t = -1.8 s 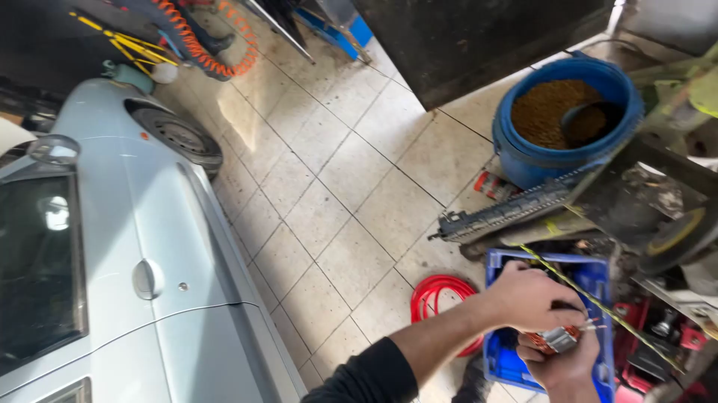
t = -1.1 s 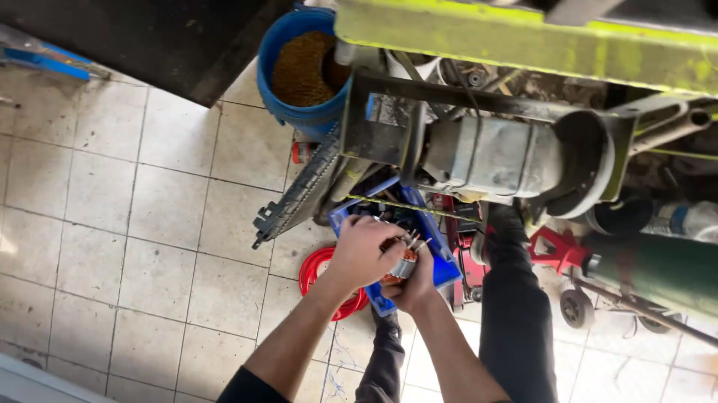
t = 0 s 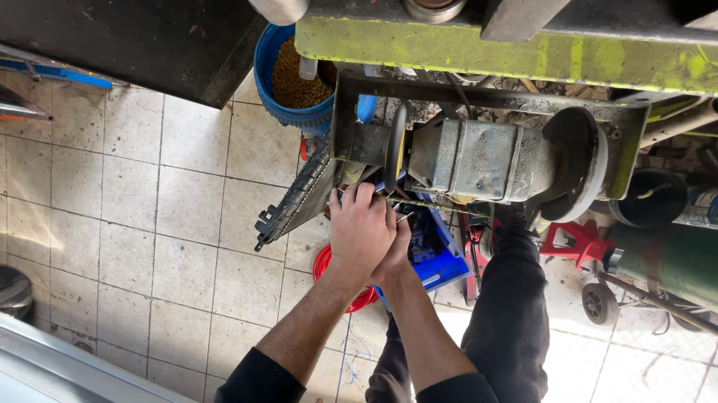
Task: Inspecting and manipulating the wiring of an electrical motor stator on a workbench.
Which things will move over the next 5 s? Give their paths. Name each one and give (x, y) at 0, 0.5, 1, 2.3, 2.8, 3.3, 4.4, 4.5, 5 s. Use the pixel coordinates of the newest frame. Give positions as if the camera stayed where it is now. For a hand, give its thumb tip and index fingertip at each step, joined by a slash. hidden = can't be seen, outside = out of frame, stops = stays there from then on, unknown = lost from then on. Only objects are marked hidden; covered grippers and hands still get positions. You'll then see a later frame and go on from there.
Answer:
copper-wound stator ring: hidden (382, 235) (409, 232) (431, 238) (440, 240) (427, 247) (393, 257) (381, 259) (367, 252)
left hand: (389, 209)/(381, 207) (375, 203)/(373, 196) (371, 203)/(376, 197) (400, 203)/(402, 194) (411, 206)/(412, 199) (400, 213)/(397, 209) (344, 239)/(376, 245) (337, 234)/(358, 248) (340, 210)/(346, 235)
right hand: (394, 211)/(366, 201) (399, 226)/(375, 228) (466, 250)/(424, 247) (480, 251)/(430, 254) (489, 253)/(440, 254) (473, 258)/(429, 262) (434, 246)/(422, 245) (419, 240)/(415, 232) (387, 223)/(389, 214)

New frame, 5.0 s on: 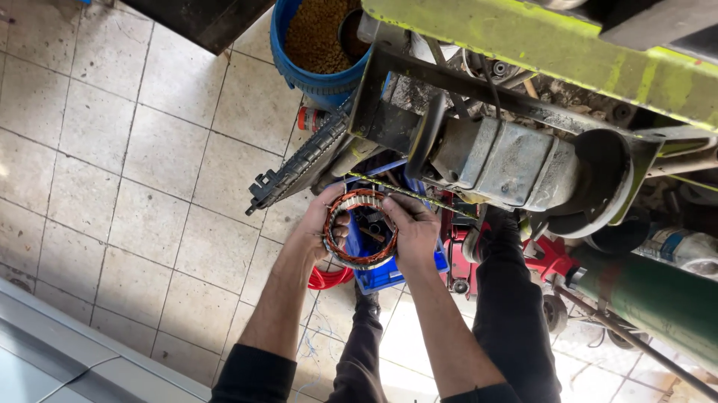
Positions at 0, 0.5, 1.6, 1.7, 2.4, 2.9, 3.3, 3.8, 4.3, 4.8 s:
copper-wound stator ring: (362, 229) (368, 212) (367, 207) (368, 206) (365, 207) (365, 208) (361, 207) (361, 234) (370, 237) (388, 250)
left hand: (340, 183)/(343, 209) (356, 165)/(354, 188) (359, 160)/(358, 181) (359, 160)/(358, 180) (359, 161)/(359, 179) (359, 162)/(357, 180) (351, 163)/(352, 183) (344, 193)/(339, 212) (348, 206)/(354, 201) (363, 206)/(372, 202)
right hand: (388, 203)/(390, 195) (400, 191)/(406, 187) (398, 188)/(404, 185) (399, 188)/(403, 185) (397, 189)/(402, 184) (396, 190)/(402, 185) (391, 193)/(394, 189) (387, 207)/(390, 200) (393, 211)/(399, 200) (410, 232)/(391, 230)

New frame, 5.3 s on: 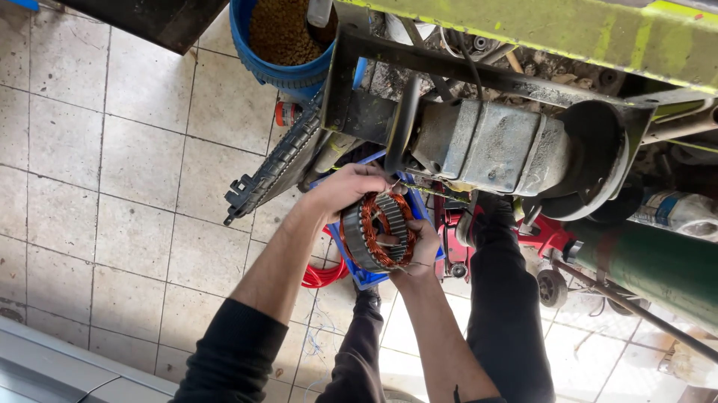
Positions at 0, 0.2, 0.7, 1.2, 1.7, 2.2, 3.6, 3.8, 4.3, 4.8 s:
copper-wound stator ring: (377, 231) (370, 226) (364, 217) (358, 228) (367, 229) (374, 225) (363, 218) (361, 217) (370, 231) (374, 232)
left hand: (386, 187)/(395, 186) (381, 182)/(390, 182) (378, 175)/(388, 176) (362, 175)/(370, 172) (362, 195)/(362, 188) (384, 190)/(376, 179) (382, 182)/(375, 173) (382, 180)/(372, 174) (380, 195)/(378, 180) (382, 193)/(384, 180)
right hand: (410, 219)/(390, 204) (404, 218)/(388, 206) (395, 215)/(383, 209) (389, 223)/(379, 210) (397, 224)/(387, 212) (402, 219)/(398, 208) (389, 223)/(390, 205) (387, 223)/(388, 206) (399, 229)/(393, 202) (400, 216)/(384, 200)

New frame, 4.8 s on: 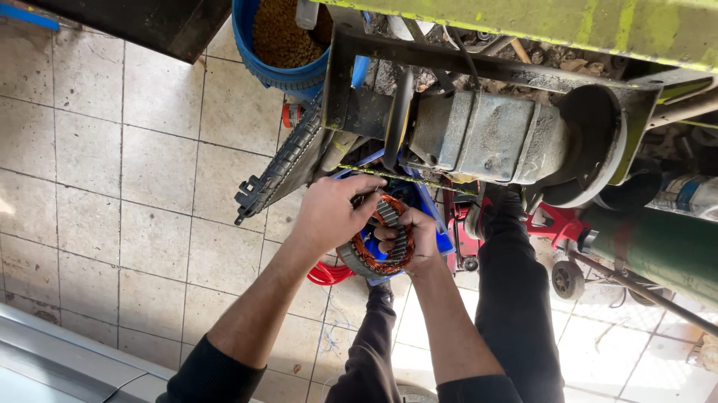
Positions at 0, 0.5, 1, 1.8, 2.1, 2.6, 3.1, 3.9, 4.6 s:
copper-wound stator ring: (376, 235) (377, 234) (387, 215) (385, 212) (387, 215) (408, 220) (402, 214) (406, 219) (408, 221)
left hand: (380, 196)/(382, 183) (371, 189)/(373, 181) (384, 180)/(377, 174) (385, 177)/(377, 174) (383, 179)/(380, 175) (393, 182)/(391, 178) (385, 177)/(388, 174) (391, 179)/(389, 175) (397, 183)/(396, 178)
right hand: (403, 217)/(386, 203) (401, 214)/(377, 207) (409, 204)/(387, 192) (408, 202)/(393, 195) (412, 205)/(393, 198) (422, 225)/(449, 204) (409, 222)/(441, 201) (421, 226)/(450, 205) (427, 230)/(452, 210)

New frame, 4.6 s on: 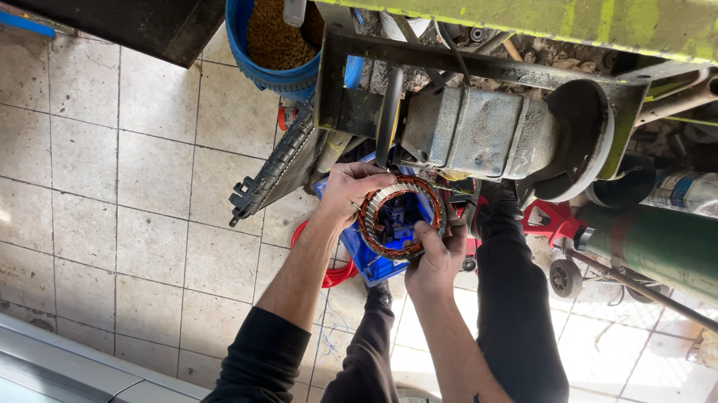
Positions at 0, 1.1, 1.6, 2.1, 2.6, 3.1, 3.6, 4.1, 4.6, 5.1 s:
copper-wound stator ring: (402, 217) (361, 252) (357, 232) (353, 209) (348, 205) (346, 206) (345, 209) (336, 228) (340, 240) (362, 229)
left hand: (390, 179)/(389, 175) (348, 223)/(348, 214) (345, 201)/(345, 190) (350, 165)/(353, 163) (349, 161)/(351, 160) (348, 162)/(349, 160) (344, 167)/(344, 163) (345, 221)/(315, 198) (336, 231)/(319, 213) (345, 181)/(342, 201)
right hand: (420, 226)/(445, 205) (367, 211)/(380, 211) (376, 201)/(377, 197) (377, 173)/(381, 173) (372, 172)/(380, 168) (372, 173)/(378, 170) (367, 176)/(371, 176) (376, 198)/(370, 199) (395, 200)/(382, 200) (393, 192)/(386, 184)

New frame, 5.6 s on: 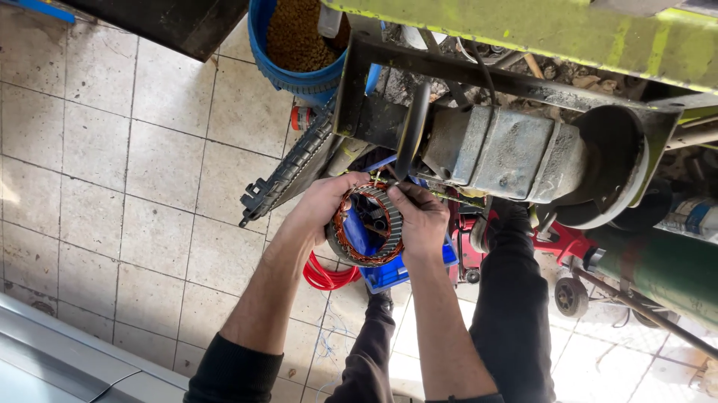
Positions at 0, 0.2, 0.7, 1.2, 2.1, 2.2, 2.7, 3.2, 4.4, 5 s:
copper-wound stator ring: (365, 223) (365, 220) (364, 220) (369, 240) (386, 277) (388, 285) (406, 253) (378, 252) (350, 216) (351, 215)
left hand: (360, 176)/(369, 185) (364, 173)/(369, 187) (363, 173)/(358, 188) (370, 225)/(358, 206) (410, 311)/(377, 279) (382, 267)/(370, 239) (363, 189)/(386, 193) (344, 201)/(359, 224) (323, 168)/(336, 189) (322, 166)/(337, 188)
right hand: (393, 191)/(398, 185) (392, 189)/(397, 183) (392, 189)/(399, 183) (419, 204)/(400, 203) (433, 239)/(388, 221) (436, 247)/(384, 225) (455, 233)/(417, 223) (420, 213)/(414, 210) (389, 190)/(389, 182) (389, 190)/(388, 181)

